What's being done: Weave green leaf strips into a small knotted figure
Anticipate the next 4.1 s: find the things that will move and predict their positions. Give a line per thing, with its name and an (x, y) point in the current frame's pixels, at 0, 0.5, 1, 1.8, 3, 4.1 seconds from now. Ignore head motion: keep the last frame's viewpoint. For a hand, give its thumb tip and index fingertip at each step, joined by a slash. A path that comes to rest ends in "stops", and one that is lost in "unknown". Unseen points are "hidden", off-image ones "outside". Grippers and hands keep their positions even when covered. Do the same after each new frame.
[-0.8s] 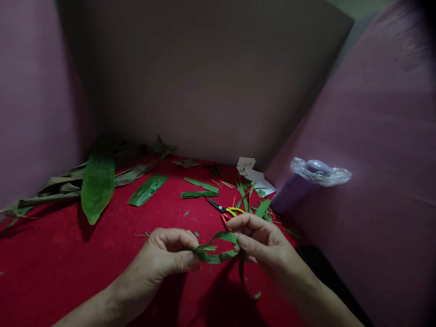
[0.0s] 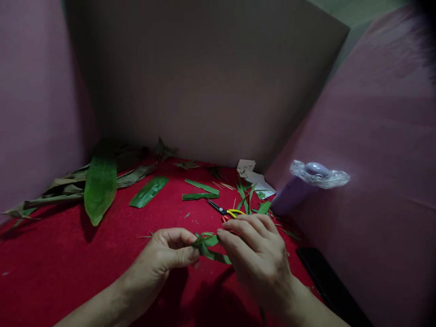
left hand: (204, 250)/(198, 252) (205, 249)/(201, 249) (204, 245)/(201, 246) (204, 244)/(200, 244) (201, 242)/(198, 243) (199, 240)/(196, 240)
right hand: (230, 238)/(217, 235) (223, 230)/(219, 226) (225, 235)/(219, 222) (222, 241)/(223, 234) (229, 241)/(225, 226) (223, 241)/(218, 237)

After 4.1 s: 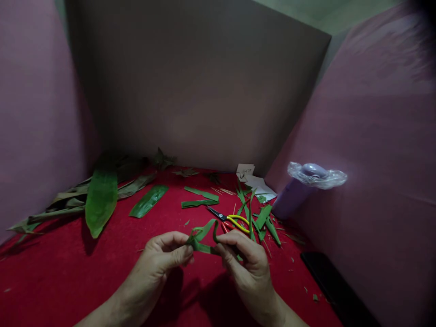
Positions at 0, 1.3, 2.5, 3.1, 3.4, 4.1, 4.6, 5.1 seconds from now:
woven green leaf strip figure: (204, 244) (210, 251) (212, 265) (208, 253) (210, 253) (200, 241) (202, 244) (198, 238)
left hand: (196, 248)/(192, 249) (206, 263)/(202, 267) (205, 276)/(200, 280) (203, 257)/(201, 263) (204, 259)/(199, 265) (194, 240)/(191, 245) (197, 245)/(194, 249) (193, 238)/(190, 242)
right hand: (220, 248)/(215, 245) (218, 254)/(212, 252) (223, 252)/(213, 245) (216, 258)/(210, 259) (223, 244)/(219, 239) (253, 225)/(234, 220) (233, 230)/(221, 231) (223, 263)/(212, 234)

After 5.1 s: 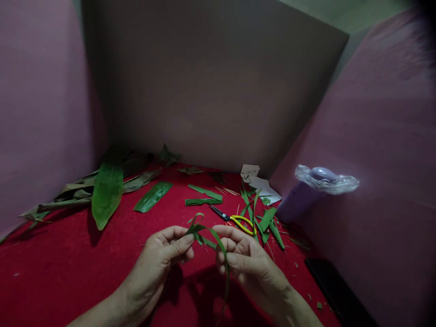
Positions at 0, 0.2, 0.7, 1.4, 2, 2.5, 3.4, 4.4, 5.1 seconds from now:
woven green leaf strip figure: (203, 236) (200, 230) (208, 237) (212, 245) (215, 249) (216, 250) (213, 250) (215, 250) (211, 244)
left hand: (197, 235)/(194, 240) (193, 229)/(189, 234) (201, 240)/(196, 245) (210, 254)/(205, 260) (213, 259)/(206, 267) (213, 263)/(205, 271) (211, 259)/(203, 270) (212, 259)/(206, 268) (207, 249)/(203, 258)
right hand: (228, 262)/(217, 233) (223, 264)/(212, 239) (222, 239)/(222, 246) (218, 244)/(220, 249) (222, 250)/(219, 255) (225, 252)/(224, 255) (224, 253)/(222, 239) (220, 258)/(218, 241) (213, 259)/(216, 246)

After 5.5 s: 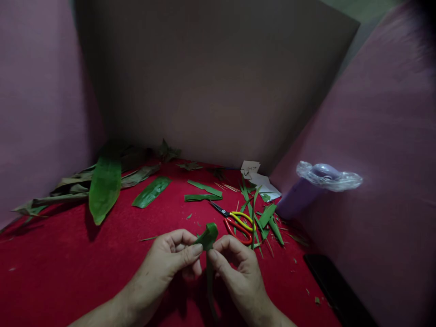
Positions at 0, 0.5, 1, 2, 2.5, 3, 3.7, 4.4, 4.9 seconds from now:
woven green leaf strip figure: (208, 238) (207, 241) (206, 243) (214, 249) (222, 281) (219, 282) (221, 282) (216, 282) (215, 283)
left hand: (205, 244)/(201, 252) (205, 245)/(200, 254) (206, 245)/(200, 253) (210, 253)/(205, 262) (196, 280)/(217, 279) (182, 290)/(208, 274) (191, 286)/(208, 277) (193, 297)/(214, 278) (195, 309)/(213, 278)
right hand: (210, 252)/(213, 262) (207, 268)/(212, 277) (206, 261)/(204, 265) (214, 260)/(216, 237) (222, 273)/(219, 265) (224, 275)/(216, 273) (225, 275)/(216, 276) (218, 279)/(212, 266) (219, 279)/(209, 280)

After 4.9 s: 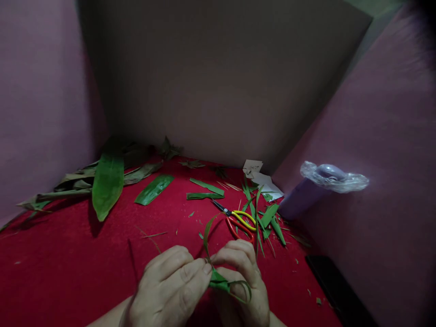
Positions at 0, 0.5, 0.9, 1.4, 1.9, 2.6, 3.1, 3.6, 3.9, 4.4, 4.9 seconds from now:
woven green leaf strip figure: (219, 282) (217, 285) (220, 286) (217, 276) (221, 287) (220, 288) (219, 294) (212, 281) (209, 278) (212, 283) (215, 284)
left hand: (199, 307)/(217, 277) (190, 311)/(208, 293) (194, 304)/(211, 291) (195, 291)/(207, 277) (195, 298)/(210, 293) (198, 290)/(206, 287) (194, 296)/(205, 297) (210, 284)/(219, 278) (211, 282)/(216, 276) (198, 278)/(209, 274) (191, 280)/(206, 276)
right hand: (223, 278)/(213, 279) (224, 288)/(215, 278) (228, 283)/(219, 282) (226, 276)/(218, 287) (229, 281)/(222, 281) (237, 291)/(227, 292) (234, 296)/(229, 301) (231, 298)/(221, 298) (224, 296)/(216, 295) (229, 299)/(219, 302) (233, 296)/(221, 300)

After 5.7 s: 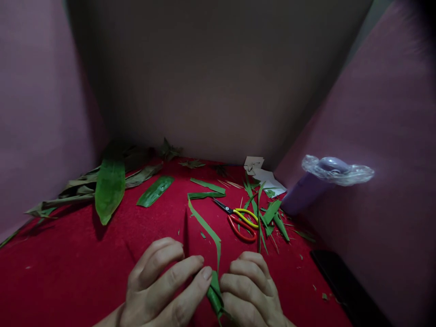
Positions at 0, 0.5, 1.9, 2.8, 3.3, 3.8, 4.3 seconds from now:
woven green leaf strip figure: (215, 291) (215, 276) (210, 270) (214, 284) (215, 285) (218, 274) (215, 274)
left hand: (194, 288)/(210, 276) (201, 272)/(214, 265) (202, 261)/(212, 262) (189, 288)/(207, 273) (197, 280)/(213, 271) (211, 267)/(221, 265) (196, 274)/(209, 263)
right hand: (232, 298)/(221, 301) (225, 287)/(220, 294) (222, 292)/(210, 289) (232, 281)/(225, 281) (229, 259)/(220, 249) (225, 263)/(224, 258) (231, 270)/(223, 264)

